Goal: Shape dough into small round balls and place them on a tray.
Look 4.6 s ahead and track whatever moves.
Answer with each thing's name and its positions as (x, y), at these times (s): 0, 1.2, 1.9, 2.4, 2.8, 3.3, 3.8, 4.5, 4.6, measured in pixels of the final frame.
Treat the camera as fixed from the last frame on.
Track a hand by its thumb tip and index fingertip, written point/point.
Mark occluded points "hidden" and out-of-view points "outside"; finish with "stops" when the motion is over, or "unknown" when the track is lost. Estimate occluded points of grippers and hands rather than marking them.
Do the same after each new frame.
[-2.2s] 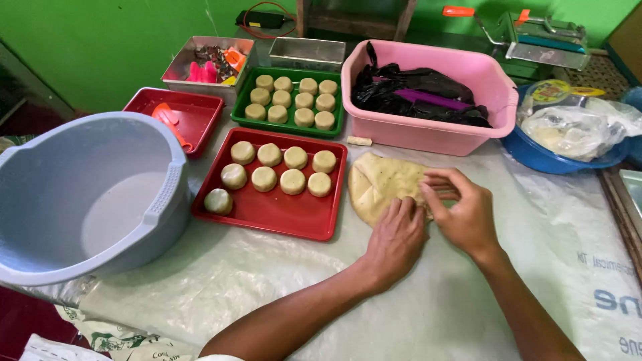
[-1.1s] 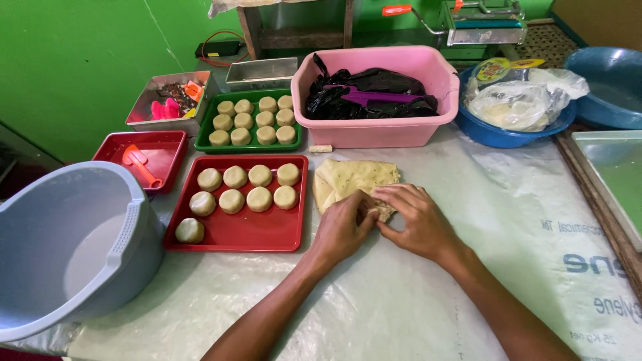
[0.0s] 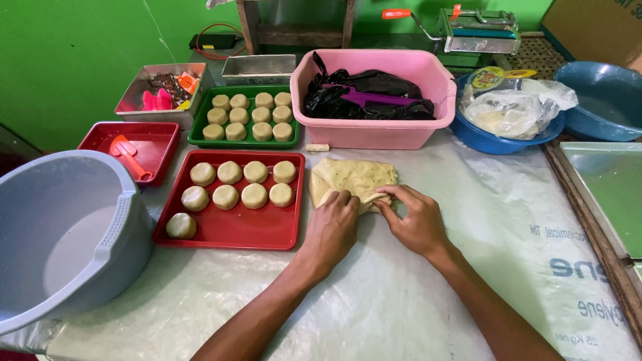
small piece of pale dough: (377, 200) (383, 202) (379, 212) (381, 207) (393, 201) (397, 198) (382, 203) (362, 208) (354, 214)
left hand: (347, 215)/(352, 209) (361, 215)/(366, 201) (360, 214)/(358, 207) (360, 214)/(358, 207) (363, 213)/(361, 206) (370, 200)/(363, 186) (368, 198)/(357, 185) (342, 181)/(351, 176) (353, 181)/(370, 178)
right hand: (378, 202)/(377, 191) (383, 199)/(381, 190) (380, 220)/(373, 201) (378, 210)/(371, 196) (390, 208)/(385, 189) (391, 201)/(388, 183) (379, 206)/(378, 190) (375, 212)/(362, 178) (363, 228)/(357, 192)

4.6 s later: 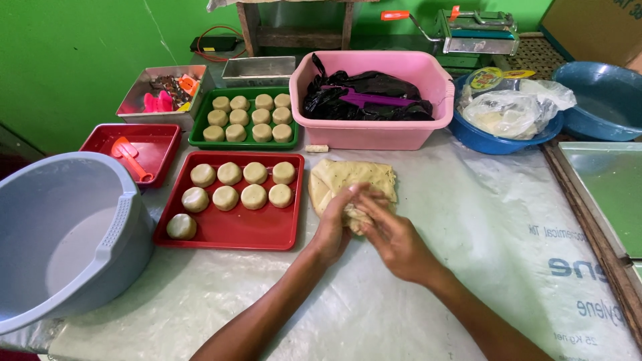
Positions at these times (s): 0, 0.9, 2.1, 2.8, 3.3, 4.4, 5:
small piece of pale dough: (355, 215) (330, 201) (340, 202) (341, 205) (341, 205) (359, 211) (354, 205)
left hand: (354, 181)/(372, 178) (345, 181)/(344, 206) (358, 192)/(357, 210) (360, 193)/(358, 211) (360, 194)/(358, 210) (374, 195)/(377, 201) (359, 183)/(369, 200)
right hand: (365, 228)/(358, 192) (373, 212)/(396, 172) (404, 199)/(395, 182) (390, 208)/(397, 182) (401, 204)/(394, 195) (367, 213)/(360, 197) (384, 199)/(378, 176)

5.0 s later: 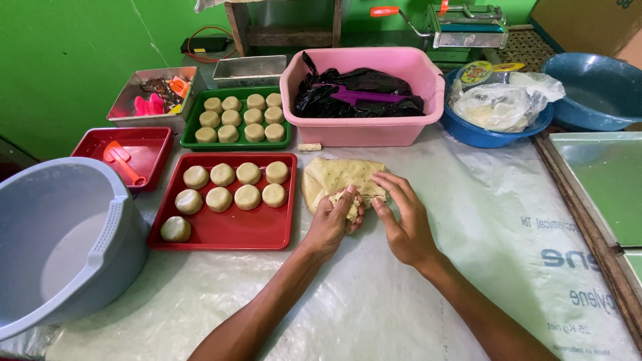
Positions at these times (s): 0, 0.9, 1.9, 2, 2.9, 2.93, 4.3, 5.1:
small piece of pale dough: (346, 206) (348, 204) (345, 204) (352, 208) (372, 226) (372, 227) (349, 214) (348, 217)
left hand: (350, 184)/(361, 200) (368, 200)/(373, 189) (363, 183)/(356, 216) (357, 177)/(359, 211) (351, 191)/(376, 191) (351, 191)/(376, 193) (339, 172)/(359, 210) (353, 180)/(358, 215)
right hand: (376, 199)/(369, 176) (382, 196)/(372, 181) (375, 190)/(364, 184) (371, 185)/(360, 176) (405, 178)/(382, 227) (404, 179)/(381, 227) (357, 204)/(352, 199) (349, 215)/(346, 209)

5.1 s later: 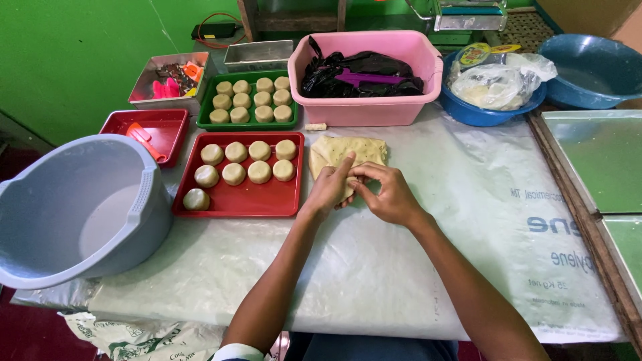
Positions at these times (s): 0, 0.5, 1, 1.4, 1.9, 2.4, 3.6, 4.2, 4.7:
small piece of pale dough: (348, 187) (347, 179) (325, 172) (325, 176) (328, 179) (330, 174) (349, 189) (351, 179) (356, 176)
left hand: (353, 153)/(357, 186) (346, 150)/(356, 180) (320, 146)/(329, 161) (329, 151)/(326, 160) (333, 157)/(331, 162) (321, 151)/(340, 158) (345, 145)/(360, 176) (344, 148)/(363, 160) (353, 154)/(365, 161)
right hand: (348, 184)/(345, 178) (358, 170)/(357, 160) (385, 158)/(382, 149) (370, 177)/(365, 167) (369, 202)/(365, 199) (383, 167)/(379, 155) (350, 180)/(346, 171) (357, 171)/(353, 165) (365, 163)/(362, 159)

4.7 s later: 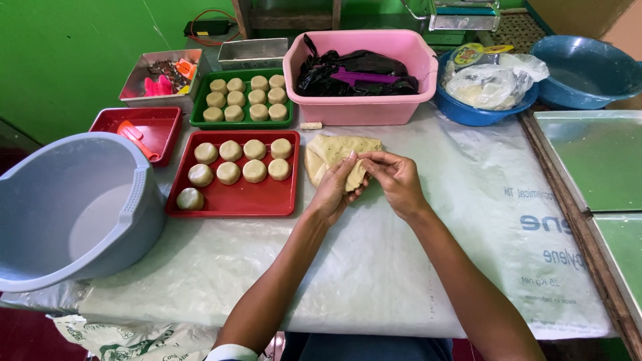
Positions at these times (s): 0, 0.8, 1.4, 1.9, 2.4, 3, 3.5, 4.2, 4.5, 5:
small piece of pale dough: (354, 174) (343, 172) (344, 181) (350, 189) (354, 175) (339, 188) (345, 199) (345, 193) (389, 197) (360, 191)
left hand: (352, 152)/(363, 160) (343, 155)/(352, 160) (345, 166)/(353, 160) (360, 163)/(358, 190) (336, 144)/(362, 162) (313, 146)/(347, 135) (320, 182)/(318, 127) (330, 167)/(315, 115) (394, 218)/(383, 140) (356, 169)/(338, 123)
right hand: (364, 162)/(361, 157) (389, 146)/(384, 139) (367, 169)/(365, 159) (367, 166)/(368, 158) (366, 173)/(368, 146) (334, 187)/(326, 170) (352, 180)/(347, 145) (353, 187)/(338, 152) (401, 152)/(374, 130) (367, 183)/(355, 137)

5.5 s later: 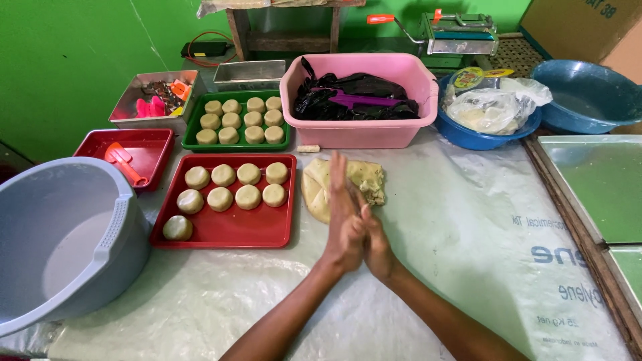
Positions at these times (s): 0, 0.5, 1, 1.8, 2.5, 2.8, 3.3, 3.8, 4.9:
small piece of pale dough: (374, 228) (389, 235) (362, 222) (364, 216) (358, 217) (384, 223) (356, 217) (374, 216) (354, 194)
left hand: (358, 214)/(344, 155) (394, 257)/(387, 182) (362, 213)/(344, 154) (377, 221)/(351, 154) (350, 200)/(332, 146) (403, 275)/(380, 179) (347, 191)/(324, 146) (382, 233)/(367, 161) (371, 196)/(350, 171)
right hand: (365, 213)/(358, 191) (419, 194)/(393, 151) (379, 214)/(365, 158) (399, 194)/(372, 155) (388, 212)/(352, 168) (405, 184)/(384, 148) (383, 213)/(351, 174) (375, 226)/(375, 181) (357, 216)/(368, 168)

